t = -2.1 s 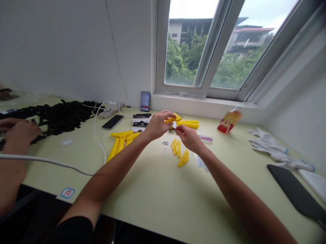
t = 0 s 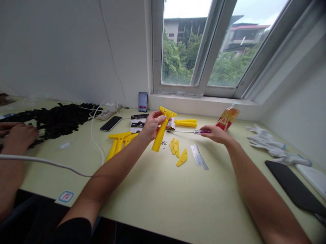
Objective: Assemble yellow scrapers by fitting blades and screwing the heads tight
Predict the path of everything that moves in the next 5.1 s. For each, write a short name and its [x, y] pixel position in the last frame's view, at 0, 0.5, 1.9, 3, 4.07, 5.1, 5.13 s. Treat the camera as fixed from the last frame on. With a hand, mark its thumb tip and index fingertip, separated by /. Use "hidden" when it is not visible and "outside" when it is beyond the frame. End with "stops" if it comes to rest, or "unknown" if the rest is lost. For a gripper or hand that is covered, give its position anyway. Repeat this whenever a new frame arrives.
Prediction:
purple-handled screwdriver: [195, 132] [225, 106] [215, 111] [213, 112] [211, 113] [206, 113] [205, 113]
right hand: [200, 134]/[199, 132] [246, 103]/[257, 99] [228, 114]/[241, 104] [224, 105]/[242, 104] [224, 111]/[230, 103] [219, 110]/[225, 105] [217, 111]/[224, 105]

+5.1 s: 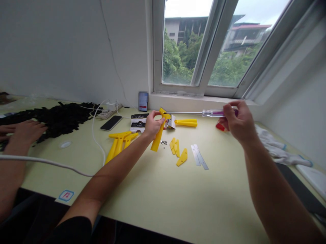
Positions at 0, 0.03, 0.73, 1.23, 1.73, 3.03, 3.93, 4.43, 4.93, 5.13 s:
yellow scraper with blade: [160, 129] [159, 129] [159, 130] [159, 131] [159, 130] [157, 130] [147, 121] [155, 127] [174, 131] [174, 129]
purple-handled screwdriver: [206, 113] [205, 113] [205, 114] [205, 116] [203, 114] [202, 114] [207, 127] [206, 139] stops
left hand: [167, 118]/[161, 114] [167, 118]/[161, 115] [166, 118]/[161, 115] [166, 119]/[162, 116] [165, 119]/[161, 116] [165, 119]/[161, 116] [156, 108]/[154, 105] [167, 118]/[165, 115] [180, 133]/[179, 133] [182, 133]/[180, 133]
right hand: [219, 110]/[225, 105] [218, 111]/[224, 105] [218, 110]/[222, 105] [218, 110]/[220, 108] [215, 112]/[219, 107] [211, 119]/[214, 110] [216, 129]/[212, 124] [216, 143]/[210, 136] [194, 124]/[189, 119] [184, 132]/[180, 128]

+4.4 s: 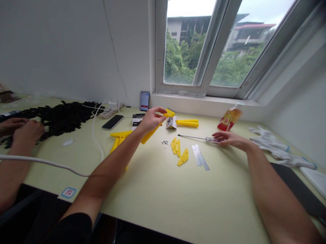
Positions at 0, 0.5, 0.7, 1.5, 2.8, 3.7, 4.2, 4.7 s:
yellow scraper with blade: [156, 126] [176, 130] [176, 129] [188, 121] [227, 102] [188, 118] [180, 123] [173, 133]
purple-handled screwdriver: [208, 139] [198, 137] stops
black and white cardboard sleeve: [136, 125] [136, 125] [136, 125] [143, 126] [176, 115] [184, 120] [181, 111] [185, 115]
left hand: [168, 118]/[167, 114] [182, 133]/[181, 133] [183, 132]/[182, 133] [154, 130]/[144, 116] [175, 131]/[183, 105] [183, 137]/[194, 112] [187, 131]/[183, 100] [191, 132]/[189, 107]
right hand: [218, 144]/[212, 137] [196, 124]/[191, 119] [186, 132]/[182, 128] [193, 122]/[195, 120] [235, 106]/[238, 103] [191, 121]/[189, 120] [199, 118]/[196, 108] [192, 120]/[190, 116]

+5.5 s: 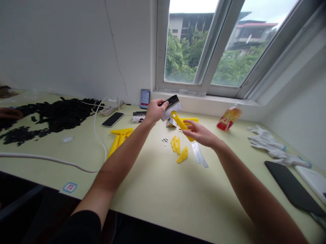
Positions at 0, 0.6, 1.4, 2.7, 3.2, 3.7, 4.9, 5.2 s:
black and white cardboard sleeve: [171, 106] [173, 120] [174, 122] stops
yellow scraper handle: [129, 144] [129, 144] [129, 144] [129, 144] [129, 144] hidden [178, 125] [164, 120]
left hand: [170, 102]/[170, 106] [173, 119]/[170, 114] [176, 125]/[174, 120] [157, 115]/[152, 111] [141, 114]/[135, 112] unknown
right hand: [184, 129]/[183, 121] [197, 128]/[197, 124] [187, 132]/[188, 126] unknown

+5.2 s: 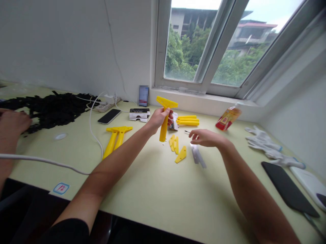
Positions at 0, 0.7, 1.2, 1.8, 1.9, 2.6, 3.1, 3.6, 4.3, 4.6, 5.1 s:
yellow scraper handle: [165, 119] [166, 121] [167, 121] [168, 122] [167, 122] [168, 122] [168, 124] [177, 140] [178, 144] stops
metal scraper blade: [195, 155] [198, 149] [199, 149] [199, 149] [198, 149] [198, 149] [199, 149] [199, 134] [198, 138] stops
left hand: [171, 109]/[174, 113] [172, 111]/[174, 115] [172, 112]/[175, 116] [173, 113]/[175, 117] [173, 113]/[175, 117] [174, 114]/[176, 118] [175, 116]/[176, 119] [190, 138]/[188, 139] [193, 144]/[191, 145] [193, 145]/[190, 147] [193, 144]/[187, 146]
right hand: [191, 142]/[190, 139] [201, 148]/[198, 140] [202, 149]/[198, 140] [202, 149]/[198, 141] [202, 149]/[197, 141] [203, 151]/[198, 142] [202, 150]/[196, 142] [198, 134]/[197, 120] [197, 138]/[192, 118] [195, 139]/[190, 119] [195, 139]/[189, 121]

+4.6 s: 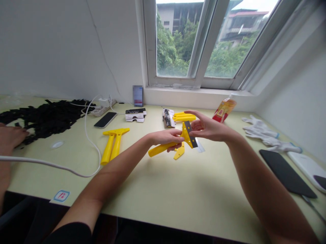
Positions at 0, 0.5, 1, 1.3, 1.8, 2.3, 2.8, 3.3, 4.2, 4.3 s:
yellow scraper handle: [172, 142] [171, 142] [170, 141] [169, 140] [168, 139] [170, 140] [151, 126] [152, 130] [155, 132] [156, 133]
metal scraper blade: [191, 134] [191, 134] [187, 131] [185, 130] [184, 129] [185, 130] [160, 109] [162, 114] [165, 116] [166, 118]
yellow plastic clamp plate: [175, 142] [175, 142] [175, 142] [175, 142] [175, 142] [175, 142] [175, 142] [174, 143] [178, 126] [184, 117]
left hand: [188, 140]/[185, 143] [188, 140]/[182, 142] [189, 134]/[182, 140] [189, 134]/[180, 140] [189, 133]/[178, 139] [190, 133]/[181, 138] [164, 109]/[163, 113] [165, 114]/[164, 118] [168, 117]/[168, 121] [168, 117]/[168, 121]
right hand: [190, 135]/[184, 115] [189, 134]/[183, 117] [186, 130]/[182, 117] [185, 130]/[181, 117] [184, 128]/[182, 113] [181, 128]/[180, 115] [179, 129]/[178, 128] [172, 144]/[171, 134] [187, 126]/[183, 125] [192, 120]/[187, 117]

